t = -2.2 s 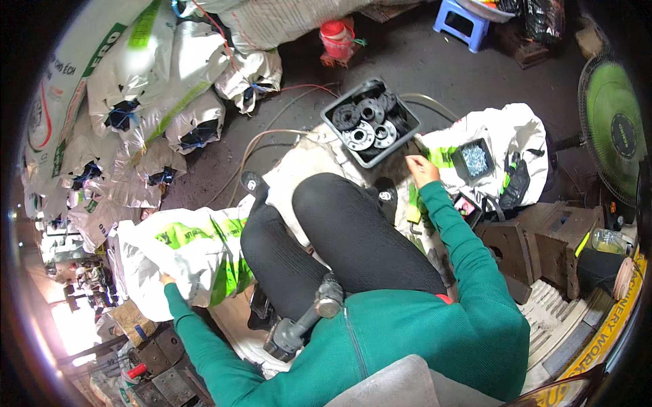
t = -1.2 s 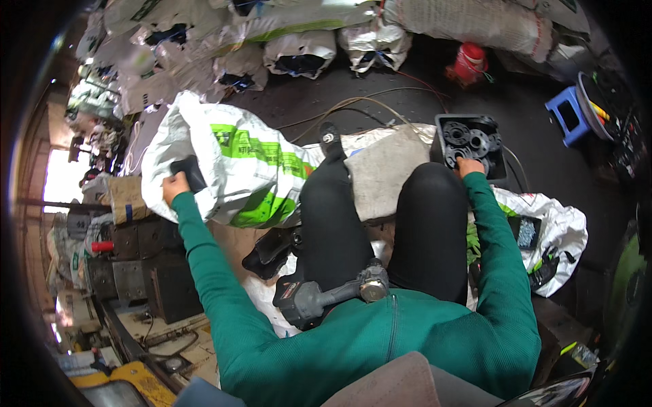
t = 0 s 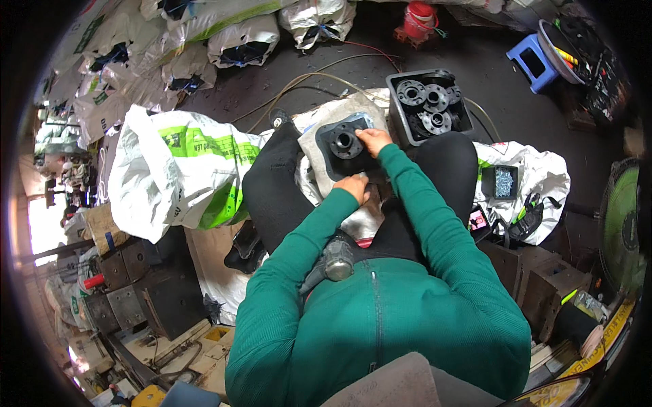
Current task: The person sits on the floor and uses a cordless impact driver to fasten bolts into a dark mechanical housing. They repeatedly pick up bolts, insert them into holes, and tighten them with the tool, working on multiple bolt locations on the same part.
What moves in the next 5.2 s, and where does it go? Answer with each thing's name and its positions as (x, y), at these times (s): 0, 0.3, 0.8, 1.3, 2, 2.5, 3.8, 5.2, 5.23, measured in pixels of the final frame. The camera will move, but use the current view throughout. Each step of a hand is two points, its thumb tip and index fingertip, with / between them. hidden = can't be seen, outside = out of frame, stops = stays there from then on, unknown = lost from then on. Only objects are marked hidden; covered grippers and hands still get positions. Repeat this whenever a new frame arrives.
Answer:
grey cordless impact driver: (334, 259) (334, 259) (334, 259) (334, 259) (334, 259) (334, 259) (334, 259) (278, 223) (281, 221)
dark square horn-shaped housing: (347, 149) (354, 134) stops
left hand: (367, 194)/(363, 184) (346, 198)/(343, 187) (381, 191)/(383, 174) (389, 185)/(397, 171) (376, 179)/(379, 170) (373, 179)/(376, 170) (373, 178)/(377, 169) (298, 240)/(287, 226) (300, 238)/(290, 224)
right hand: (355, 131)/(357, 137) (347, 136)/(354, 135) (502, 183)/(502, 186) (472, 235)/(492, 225) (467, 237)/(488, 224) (468, 236)/(487, 226) (466, 233)/(484, 224) (350, 153)/(341, 155) (350, 154)/(341, 156)

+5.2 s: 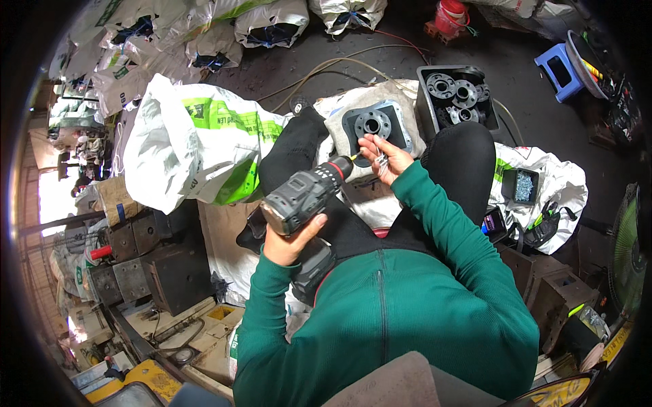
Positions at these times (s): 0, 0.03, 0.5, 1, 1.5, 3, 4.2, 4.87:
grey cordless impact driver: (303, 199) (306, 197) (321, 179) (326, 171) (328, 172) (331, 112) (329, 111) (340, 112)
round black flange with holes: (373, 125) (373, 125) (373, 125) (373, 125) (373, 125) (365, 127) (362, 134) (366, 137)
left hand: (322, 218)/(311, 204) (324, 216)/(314, 202) (337, 203)/(328, 185) (340, 198)/(332, 185) (336, 202)/(329, 181) (339, 134)/(330, 118) (326, 137)/(326, 119) (337, 133)/(336, 122)
right hand: (378, 138)/(369, 139) (379, 138)/(369, 140) (387, 139)/(371, 151) (386, 141)/(365, 143) (381, 141)/(357, 157) (378, 127)/(377, 134) (374, 137)/(377, 145) (377, 141)/(382, 150)

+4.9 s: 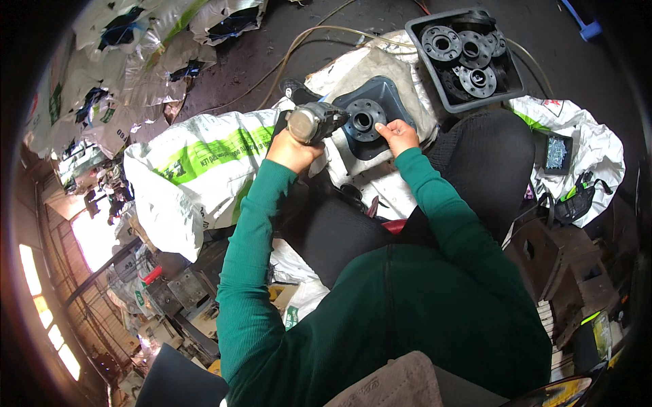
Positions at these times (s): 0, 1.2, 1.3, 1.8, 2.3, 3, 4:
grey cordless impact driver: (315, 123) (316, 200) (317, 200) (322, 197) (335, 207) (311, 187) (309, 152)
handful of small silver bolts: hidden (387, 148) (384, 149) (381, 147) (379, 148) (372, 149) hidden
left hand: (320, 146)/(317, 130) (340, 227)/(328, 202) (340, 226)/(329, 201) (334, 220)/(328, 193) (339, 221)/(336, 189) (323, 207)/(317, 184) (320, 177)/(312, 154)
right hand: (375, 126)/(385, 133) (384, 135)/(380, 127) (383, 135)/(378, 128) (379, 133)/(371, 126) (376, 134)/(365, 129) (369, 134)/(358, 128) (383, 110)/(383, 114)

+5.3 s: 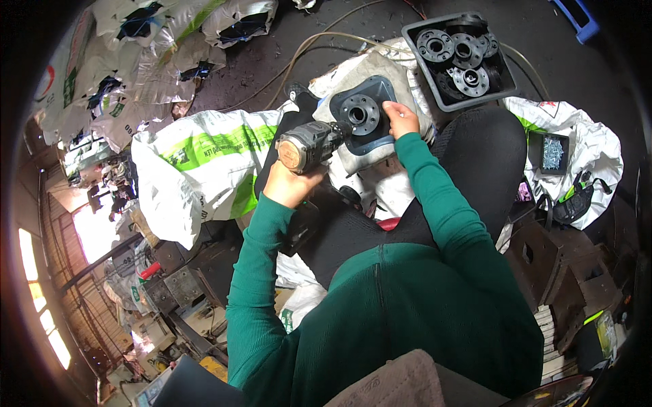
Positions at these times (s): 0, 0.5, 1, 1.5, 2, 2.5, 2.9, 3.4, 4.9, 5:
grey cordless impact driver: (307, 147) (316, 168) (302, 164) (304, 164) (314, 138) (315, 134) (317, 138) (324, 143) (341, 129) (338, 126)
handful of small silver bolts: hidden (383, 131) hidden hidden hidden hidden (365, 124) (369, 125) hidden hidden
left hand: (323, 174)/(317, 153) (336, 197)/(325, 170) (323, 195)/(312, 166) (317, 193)/(310, 165) (327, 164)/(320, 140) (328, 161)/(323, 137) (328, 169)/(324, 140) (325, 171)/(322, 143) (337, 154)/(333, 134) (340, 152)/(336, 132)
right hand: (384, 105)/(385, 107) (381, 113)/(368, 107) (363, 131)/(353, 119) (359, 137)/(348, 127) (387, 108)/(382, 104) (378, 115)/(372, 131) (371, 114)/(365, 122) (379, 115)/(370, 126) (371, 111)/(374, 117) (371, 111)/(376, 116)

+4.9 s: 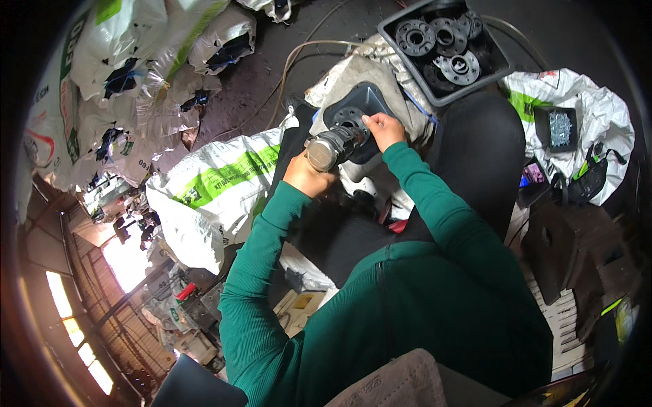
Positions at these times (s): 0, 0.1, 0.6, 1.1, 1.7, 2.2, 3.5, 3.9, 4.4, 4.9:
grey cordless impact driver: (333, 148) (329, 146) (308, 188) (307, 186) (301, 185) (312, 182) (313, 130) (317, 130) (315, 159) (351, 267)
dark square horn-shaped housing: (361, 117) (361, 117) (361, 117) (361, 117) (361, 117) (361, 117) (361, 117) (361, 117) (360, 117) (269, 194)
round black flange with holes: (349, 125) (349, 123) (348, 124) (348, 124) (348, 124) (348, 124) (349, 126) (350, 127) (354, 119) (311, 170)
handful of small silver bolts: hidden hidden (378, 134) (366, 143) (369, 142) (369, 145) hidden hidden hidden hidden
left hand: (333, 173)/(327, 153) (335, 172)/(328, 152) (330, 212)/(320, 189) (328, 210)/(315, 189) (323, 209)/(310, 185) (328, 204)/(317, 180) (316, 158)/(310, 136) (318, 157)/(312, 134) (323, 189)/(314, 167) (336, 276)/(313, 246)
right hand: (363, 119)/(369, 123) (363, 119)/(370, 122) (375, 121)/(367, 110) (362, 127)/(349, 120) (362, 122)/(356, 123) (362, 122)/(355, 122) (358, 126)/(364, 128) (359, 126)/(366, 129) (362, 118)/(370, 119) (325, 167)/(324, 166)

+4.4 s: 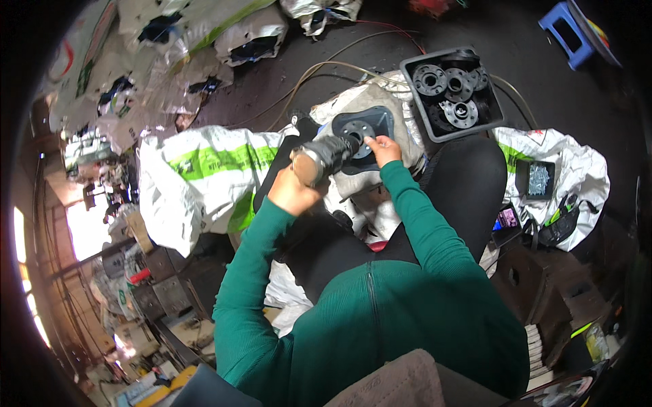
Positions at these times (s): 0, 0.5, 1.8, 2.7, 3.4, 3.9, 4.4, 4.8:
grey cordless impact driver: (322, 160) (329, 274) stops
dark square horn-shaped housing: (365, 137) (278, 174) hidden hidden hidden hidden hidden hidden
round black flange with holes: (357, 139) (320, 166) hidden hidden hidden hidden hidden hidden
dark square horn-shaped housing: hidden hidden hidden (206, 171) (158, 206) (358, 149) stops
round black flange with holes: hidden hidden hidden hidden hidden hidden (467, 70) (357, 133)
left hand: (323, 188)/(319, 166) (315, 278)/(297, 244) (232, 166)/(222, 159) (213, 153)/(212, 152) (153, 250)/(153, 242) (318, 128)/(323, 130) (335, 156)/(326, 145) (343, 243)/(341, 225)
right hand: (365, 139)/(370, 143) (336, 164)/(334, 164) (379, 170)/(378, 172) (373, 165)/(367, 164) (468, 65)/(471, 56) (459, 63)/(461, 57) (464, 62)/(469, 55) (371, 122)/(376, 125)

